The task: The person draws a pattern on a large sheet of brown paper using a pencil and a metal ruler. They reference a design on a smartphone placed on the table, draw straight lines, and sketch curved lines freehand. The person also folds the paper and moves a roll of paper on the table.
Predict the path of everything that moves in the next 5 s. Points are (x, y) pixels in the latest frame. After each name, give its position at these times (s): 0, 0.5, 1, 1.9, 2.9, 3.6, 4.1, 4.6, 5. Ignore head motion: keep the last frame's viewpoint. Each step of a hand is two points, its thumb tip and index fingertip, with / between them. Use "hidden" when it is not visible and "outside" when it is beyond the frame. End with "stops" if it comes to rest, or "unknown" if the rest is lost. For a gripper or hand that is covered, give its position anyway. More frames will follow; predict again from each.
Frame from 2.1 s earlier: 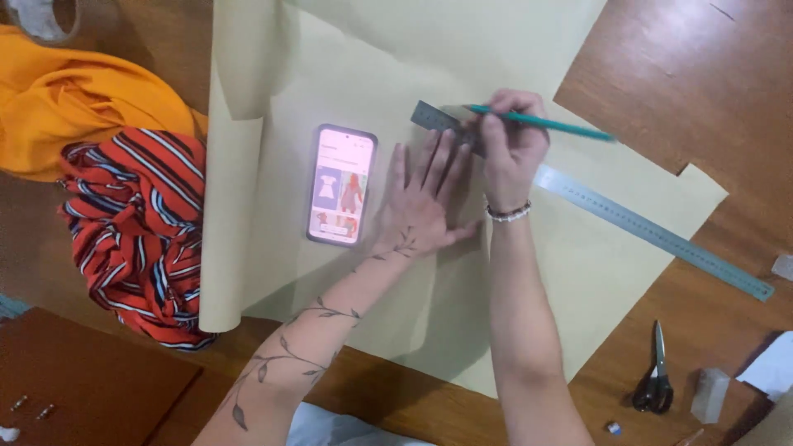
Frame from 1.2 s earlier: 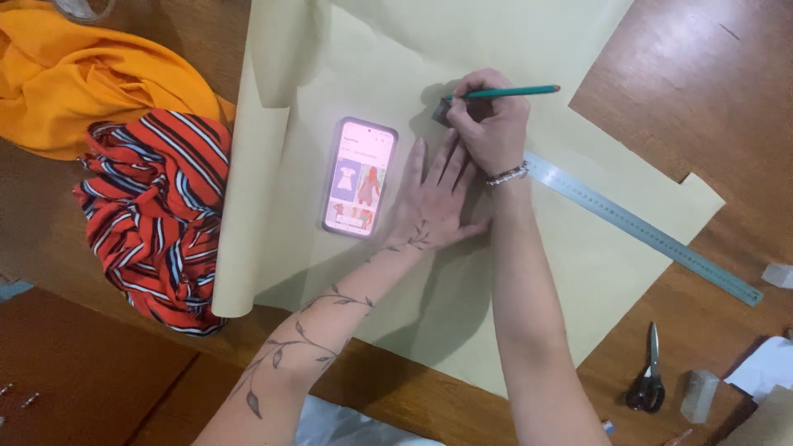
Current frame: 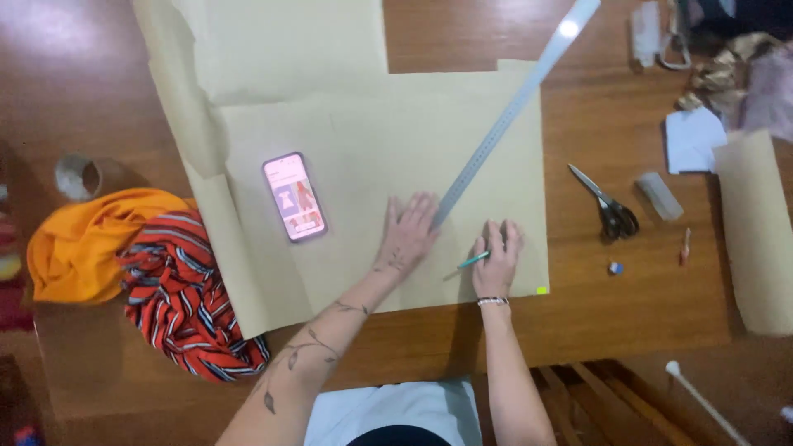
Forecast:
green pencil: (476, 259) (477, 268) (510, 268) (347, 116) (343, 121) (343, 106) (348, 108) (348, 107) (349, 123)
long metal ruler: (514, 109) (504, 145) (514, 133) (471, 88) stops
smartphone with lit screen: (294, 197) (294, 197) (294, 197) (287, 192) (272, 192) stops
left hand: (441, 230)/(437, 204) (439, 301)/(441, 268) (368, 302)/(358, 271) (308, 220)/(257, 223) (342, 310)/(297, 311) stops
right hand: (481, 237)/(490, 220) (474, 247)/(490, 225) (512, 244)/(513, 231) (330, 121)/(334, 118) (332, 127)/(330, 126) (331, 110)/(331, 108) (337, 114)/(337, 113) (338, 112)/(336, 110) (337, 128)/(338, 130)

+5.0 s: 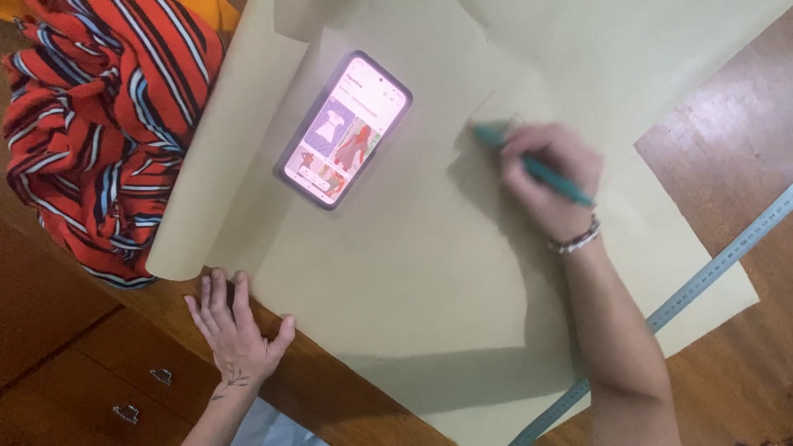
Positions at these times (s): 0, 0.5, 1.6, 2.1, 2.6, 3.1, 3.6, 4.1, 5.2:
green pencil: (533, 166) (527, 171) (512, 194) (491, 231) (452, 296) (448, 292) (475, 251) (475, 248) (443, 336)
right hand: (510, 150)/(509, 157) (503, 158)/(500, 163) (491, 182)/(490, 186) (465, 225)/(465, 227) (425, 295)/(426, 300) (425, 295)/(424, 298) (446, 245)/(449, 247) (448, 241)/(449, 243) (425, 344)/(426, 348)

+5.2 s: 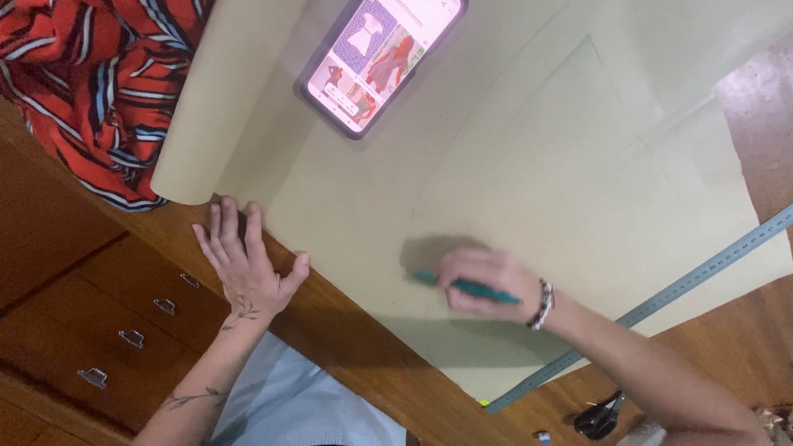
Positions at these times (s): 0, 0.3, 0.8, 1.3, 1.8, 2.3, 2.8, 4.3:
green pencil: (462, 285) (482, 344) (414, 396) (358, 416) (357, 434) (364, 399) (372, 373) (382, 415)
left hand: (308, 254)/(254, 202) (306, 254)/(254, 205) (300, 266)/(252, 217) (284, 283)/(254, 234) (290, 326)/(322, 307) (306, 342)/(351, 329) (304, 338)/(351, 327) (305, 331)/(353, 321)
right hand: (442, 292)/(443, 295) (467, 358)/(465, 360) (397, 411)/(389, 408) (350, 408)/(336, 403) (362, 420)/(354, 409) (368, 376)/(372, 381) (388, 351)/(386, 362) (406, 388)/(397, 398)

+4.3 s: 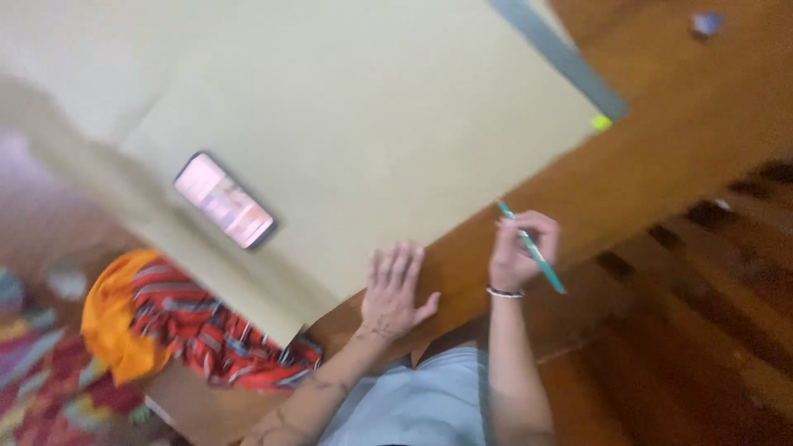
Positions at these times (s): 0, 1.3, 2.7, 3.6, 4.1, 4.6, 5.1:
green pencil: (532, 247) (622, 184) (537, 230) (543, 228) (536, 231) (539, 233) (523, 236)
right hand: (506, 215)/(516, 226) (601, 157)/(611, 164) (517, 205)/(524, 212) (526, 203)/(532, 208) (518, 206)/(524, 211) (520, 206)/(527, 213) (503, 211)/(508, 218)

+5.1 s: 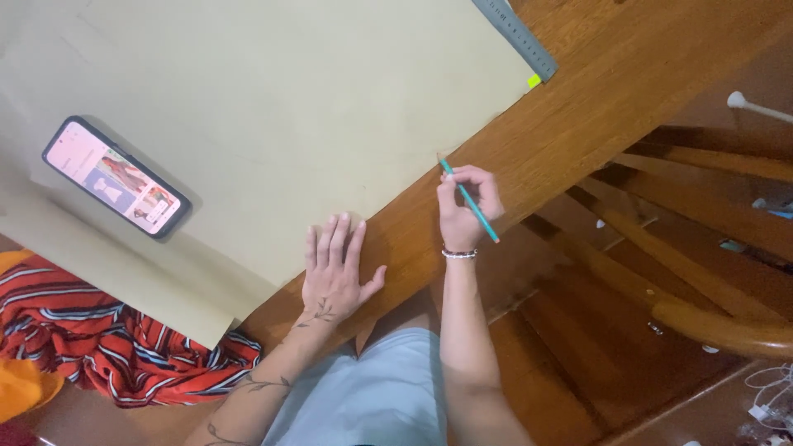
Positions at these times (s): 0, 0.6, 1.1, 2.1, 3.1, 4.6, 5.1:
green pencil: (468, 198) (500, 188) (489, 192) (486, 192) (469, 197) (360, 349) (468, 232)
left hand: (385, 265)/(365, 222) (385, 264)/(365, 221) (385, 265)/(366, 221) (386, 265)/(365, 223) (384, 264)/(364, 221) (365, 261)/(362, 223) (367, 290)/(343, 250)
right hand: (448, 175)/(453, 181) (476, 162)/(484, 168) (469, 164)/(476, 170) (468, 167)/(475, 173) (451, 172)/(459, 176) (327, 322)/(331, 321) (455, 209)/(451, 191)

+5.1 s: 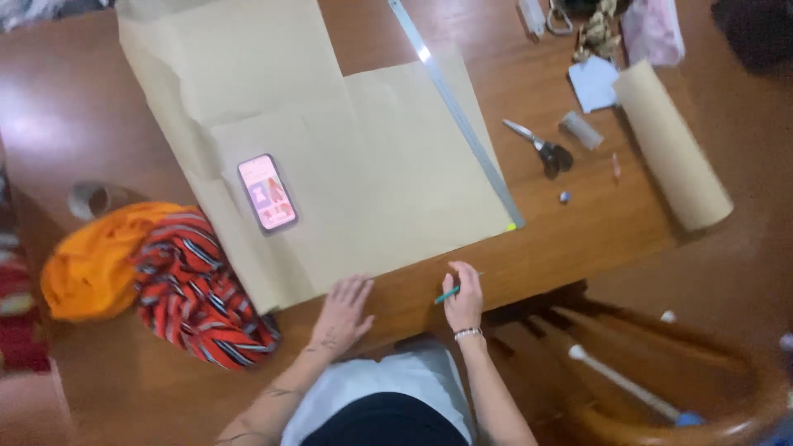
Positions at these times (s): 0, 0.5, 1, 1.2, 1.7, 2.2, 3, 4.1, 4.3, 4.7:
green pencil: (454, 291) (523, 249) (539, 256) (539, 258) (557, 270) (526, 266) (542, 260) stops
long metal ruler: (449, 102) (466, 125) (510, 136) (515, 134) (522, 142) (524, 131) (513, 132) stops
left hand: (373, 319)/(372, 283) (380, 308)/(341, 289) (392, 320)/(341, 289) (392, 319)/(342, 289) (385, 328)/(313, 318) (380, 335)/(309, 320) stops
right hand: (450, 274)/(451, 265) (509, 237)/(527, 215) (524, 247)/(547, 233) (524, 250)/(538, 237) (530, 266)/(554, 242) (506, 267)/(515, 239) (521, 259)/(542, 233) stops

